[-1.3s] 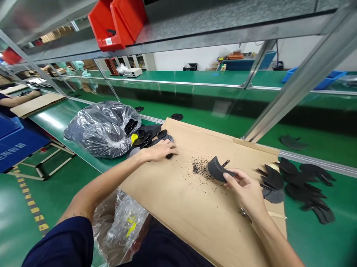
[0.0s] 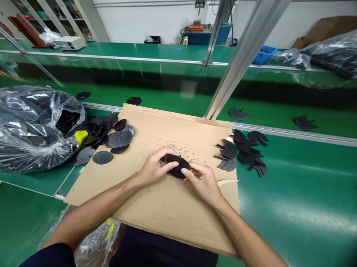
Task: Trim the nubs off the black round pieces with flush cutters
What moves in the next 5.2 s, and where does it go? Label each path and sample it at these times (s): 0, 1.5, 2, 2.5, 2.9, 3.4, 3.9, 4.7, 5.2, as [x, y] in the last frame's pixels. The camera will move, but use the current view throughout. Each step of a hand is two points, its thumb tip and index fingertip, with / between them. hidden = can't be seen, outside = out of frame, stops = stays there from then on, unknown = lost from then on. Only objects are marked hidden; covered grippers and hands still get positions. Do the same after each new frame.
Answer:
cream-handled flush cutters: [223, 182] [223, 182] [211, 180] [182, 170] [181, 172] [181, 172] [185, 167] [188, 170] [185, 169]
black curved piece with stem: [180, 171] [162, 163] [146, 164] [148, 160] [151, 162] [151, 163] [155, 156] [182, 158] [177, 155]
black round disc: [177, 164] [161, 154] [144, 162] [147, 158] [151, 160] [150, 161] [157, 150] [174, 152] [170, 154]
left hand: [177, 162]/[176, 156] [170, 152]/[167, 146] [166, 150]/[167, 146] [165, 149]/[166, 146] [166, 152]/[166, 150] [166, 153]/[167, 150] [166, 144]/[168, 141] [173, 156]/[169, 145] [163, 153]/[168, 142]
right hand: [182, 167]/[183, 175] [191, 182]/[189, 168] [210, 172]/[202, 162] [181, 175]/[176, 158] [181, 176]/[175, 161] [182, 175]/[175, 162] [185, 169]/[182, 156] [186, 170]/[185, 158] [183, 171]/[182, 157]

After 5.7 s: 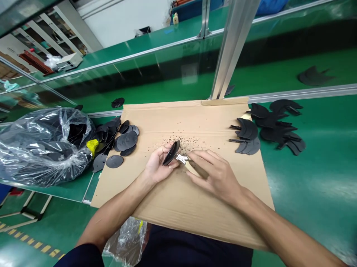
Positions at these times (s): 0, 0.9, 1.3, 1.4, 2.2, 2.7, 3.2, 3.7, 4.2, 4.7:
cream-handled flush cutters: [189, 165] [193, 162] [199, 158] [198, 158] [211, 157] [209, 169] [207, 174] [216, 186] [208, 188] [208, 188]
black curved piece with stem: [173, 154] [170, 153] [180, 170] [180, 165] [163, 97] [163, 96] [150, 97] stops
black round disc: [170, 153] [166, 152] [174, 161] [172, 157] [161, 97] [162, 96] [151, 98] stops
black curved piece with stem: [229, 90] [229, 90] [229, 90] [229, 90] [229, 90] [229, 90] [216, 92] hidden [168, 170] [193, 161]
black round disc: hidden hidden hidden hidden hidden hidden hidden hidden [120, 125] [165, 146]
left hand: [172, 150]/[174, 143] [169, 145]/[169, 141] [173, 155]/[184, 148] [172, 150]/[180, 144] [161, 101]/[167, 98] [158, 98]/[162, 99] unknown
right hand: [188, 168]/[184, 155] [194, 164]/[187, 154] [200, 159]/[195, 149] [199, 160]/[196, 149] [211, 157]/[206, 146] [210, 171]/[203, 161] [209, 182]/[206, 173] [205, 180]/[205, 168] [190, 154]/[188, 151] [196, 158]/[199, 162]

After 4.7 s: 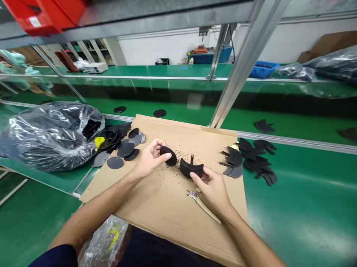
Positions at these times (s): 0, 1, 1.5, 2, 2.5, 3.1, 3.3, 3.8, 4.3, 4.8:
black curved piece with stem: [191, 169] [183, 180] [184, 175] [182, 177] [188, 173] [183, 177] stops
black round disc: [168, 156] [178, 170] [173, 161] [182, 170] [180, 174] [182, 172] [181, 171] [180, 178] stops
left hand: [169, 151]/[165, 146] [180, 169]/[186, 158] [175, 159]/[172, 152] [179, 167]/[177, 162] [180, 174]/[181, 173] [178, 168]/[182, 161] [178, 169]/[182, 162] [184, 179]/[187, 167] [183, 180]/[189, 174] [172, 173]/[188, 174]
right hand: [190, 171]/[192, 176] [184, 176]/[187, 186] [187, 174]/[187, 176] [186, 177]/[186, 179] [186, 175]/[187, 176] [184, 178]/[187, 181] [185, 177]/[187, 182] [186, 180]/[180, 177] [186, 182]/[179, 180] [184, 181]/[179, 181]

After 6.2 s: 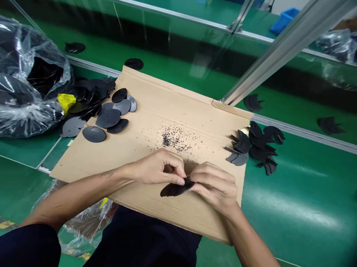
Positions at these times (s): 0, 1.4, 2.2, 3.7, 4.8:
cream-handled flush cutters: hidden [196, 148] [195, 157] [196, 154] [201, 148]
black curved piece with stem: [178, 187] [169, 133] [167, 141] [171, 136] [173, 159]
black round disc: [176, 189] [168, 131] [165, 138] [169, 134] [170, 147]
left hand: [186, 181]/[182, 182] [168, 126]/[171, 120] [175, 134]/[178, 128] [176, 137]/[181, 126] [178, 152]/[187, 135]
right hand: [188, 185]/[188, 182] [196, 152]/[198, 135] [195, 165]/[195, 147] [194, 160]/[201, 144] [202, 152]/[205, 138]

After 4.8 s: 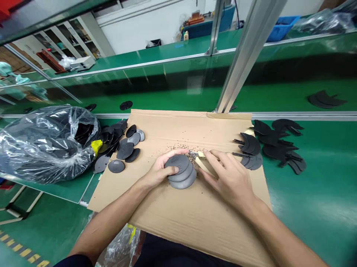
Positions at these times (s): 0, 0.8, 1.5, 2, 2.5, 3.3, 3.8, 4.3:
cream-handled flush cutters: [199, 159] [202, 167] [198, 173] [191, 187] [192, 200] [193, 206] stops
black curved piece with stem: [184, 177] [183, 101] [172, 106] stops
black round disc: [178, 165] [182, 100] [172, 107] stops
black curved piece with stem: hidden hidden [233, 109] [200, 106] [158, 175] [191, 176] [192, 178] [195, 177]
black round disc: hidden hidden hidden hidden hidden [136, 151] [184, 157] [177, 159]
left hand: [179, 168]/[185, 150] [182, 103]/[185, 101] [222, 106]/[221, 102] [193, 103]/[188, 96] [156, 168]/[150, 161] [134, 153]/[136, 152] [182, 160]/[178, 158] [177, 160]/[179, 159]
right hand: [204, 164]/[201, 150] [204, 172]/[203, 157] [198, 180]/[199, 165] [195, 197]/[194, 180] [195, 211]/[193, 196] [191, 175]/[194, 173] [191, 175]/[193, 175] [193, 172]/[196, 177]

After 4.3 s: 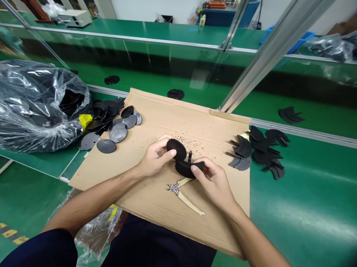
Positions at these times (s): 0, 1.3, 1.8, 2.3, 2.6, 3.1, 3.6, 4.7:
black curved piece with stem: [189, 168] [189, 175] [190, 173] [190, 168] [188, 168] [187, 171] [179, 179] [170, 145]
black round disc: [176, 149] [187, 169] [188, 169] [186, 168] [186, 169] [185, 172] [176, 179] [166, 145]
left hand: [177, 150]/[178, 149] [181, 162]/[195, 154] [182, 163]/[192, 156] [184, 166]/[190, 151] [186, 170]/[192, 163] [186, 175]/[193, 166] [184, 177]/[187, 174] [172, 139]/[173, 133]
right hand: [190, 164]/[191, 169] [187, 168]/[191, 176] [189, 166]/[194, 178] [192, 170]/[189, 173] [192, 171]/[187, 169] [191, 172]/[182, 171] [187, 177]/[183, 170] [184, 196]/[185, 169]

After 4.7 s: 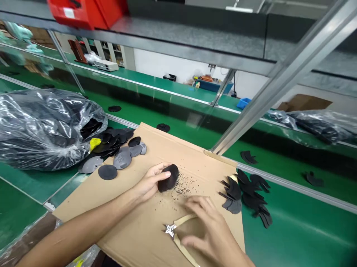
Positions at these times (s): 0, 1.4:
cream-handled flush cutters: [179, 234] [189, 199]
right hand: [179, 237]/[182, 205] [189, 209]/[190, 190]

